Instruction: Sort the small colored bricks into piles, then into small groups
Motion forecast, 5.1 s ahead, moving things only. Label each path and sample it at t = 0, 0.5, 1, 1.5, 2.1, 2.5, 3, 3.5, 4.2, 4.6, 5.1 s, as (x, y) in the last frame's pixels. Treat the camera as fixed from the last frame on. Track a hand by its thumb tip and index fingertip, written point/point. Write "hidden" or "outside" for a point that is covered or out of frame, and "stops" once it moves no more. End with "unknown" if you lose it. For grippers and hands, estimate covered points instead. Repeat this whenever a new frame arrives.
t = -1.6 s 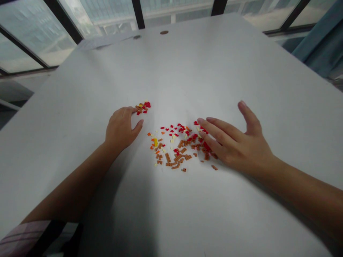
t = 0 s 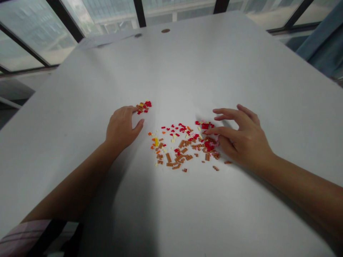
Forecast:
right hand: (217, 132)/(207, 135) (220, 132)/(206, 133) (217, 132)/(206, 134) (222, 129)/(209, 122) (221, 128)/(207, 124) (218, 129)/(207, 132) (220, 129)/(208, 126) (223, 127)/(211, 122) (216, 128)/(203, 122) (212, 131)/(199, 123) (208, 135)/(193, 126)

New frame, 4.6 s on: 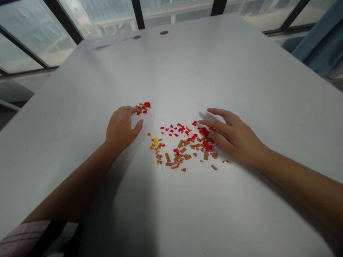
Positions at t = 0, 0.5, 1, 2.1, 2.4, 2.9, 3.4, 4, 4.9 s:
left hand: (141, 120)/(138, 111) (138, 118)/(134, 108) (136, 118)/(134, 109) (139, 118)/(138, 114) (151, 129)/(151, 122) (168, 168)/(175, 134) (170, 163)/(177, 147) (175, 166)/(179, 158) (174, 163)/(181, 164)
right hand: (211, 131)/(198, 123) (207, 135)/(192, 126) (207, 134)/(194, 127) unknown

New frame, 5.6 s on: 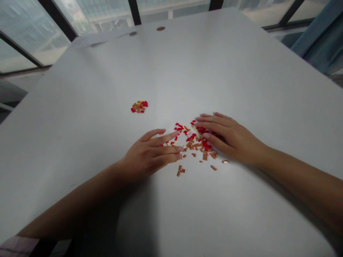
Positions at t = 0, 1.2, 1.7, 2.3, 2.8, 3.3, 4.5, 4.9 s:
left hand: (172, 158)/(181, 157) (172, 152)/(177, 146) (173, 155)/(178, 150) (172, 155)/(180, 149) (177, 166)/(185, 156) (187, 181)/(196, 155) (188, 179)/(199, 159) (189, 176)/(196, 155)

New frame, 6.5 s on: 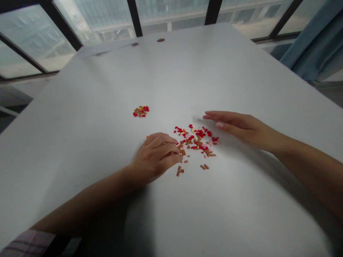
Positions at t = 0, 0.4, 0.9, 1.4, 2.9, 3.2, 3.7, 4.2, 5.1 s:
large pile of red, brown and yellow bricks: (190, 144) (181, 146) (183, 146) (181, 149) (182, 153) stops
left hand: (180, 157)/(182, 159) (181, 173)/(168, 127) (185, 189)/(176, 129) (184, 180)/(173, 121) (189, 185)/(180, 129) (177, 174)/(176, 137) (175, 173)/(174, 138) (175, 175)/(174, 137) (172, 158)/(171, 140)
right hand: (215, 125)/(203, 115) (196, 153)/(185, 132) (195, 139)/(186, 128) (183, 135)/(172, 127) (199, 136)/(188, 136) (204, 139)/(190, 140) (207, 139)/(188, 136) (208, 138)/(191, 135) (202, 142)/(189, 138)

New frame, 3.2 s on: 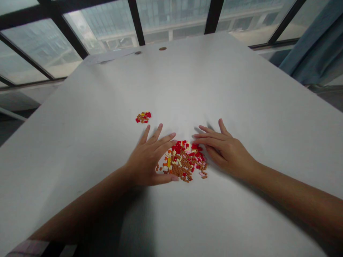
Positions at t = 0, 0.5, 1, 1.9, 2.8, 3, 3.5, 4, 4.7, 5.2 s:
left hand: (180, 182)/(178, 143) (178, 181)/(177, 145) (178, 183)/(177, 144) (174, 165)/(174, 146) (166, 147)/(167, 150) (166, 141)/(167, 142) (171, 145)/(171, 147) (171, 145)/(170, 146) (170, 120)/(169, 121) (192, 127)/(193, 126)
right hand: (207, 146)/(192, 147) (209, 146)/(190, 143) (211, 145)/(193, 142) (205, 149)/(191, 145) (204, 147)/(193, 145) (203, 148)/(193, 146) (202, 148)/(192, 145) (202, 148)/(192, 145) (203, 148)/(193, 146) (211, 139)/(201, 138)

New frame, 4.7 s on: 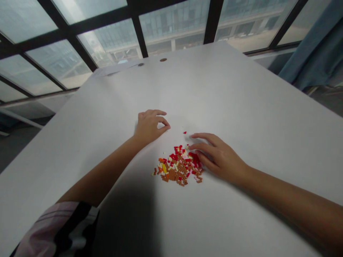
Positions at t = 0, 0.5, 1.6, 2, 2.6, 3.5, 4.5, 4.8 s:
large pile of red, brown and yellow bricks: (179, 166) (179, 166) (179, 166) (180, 165) (185, 165) (181, 169) (182, 172) (183, 173)
single small red brick: (185, 132) (191, 133) (165, 119) stops
left hand: (168, 125)/(167, 126) (190, 132)/(190, 131) (162, 120)/(163, 120) (160, 177)/(157, 145) (183, 177)/(169, 143) (175, 200)/(162, 156) (169, 193)/(169, 152) (169, 191)/(166, 151)
right hand: (198, 152)/(189, 150) (205, 144)/(197, 143) (199, 149)/(189, 144) (199, 151)/(185, 144) (211, 141)/(199, 137) (175, 155)/(166, 148) (178, 159)/(175, 159) (172, 160)/(172, 161)

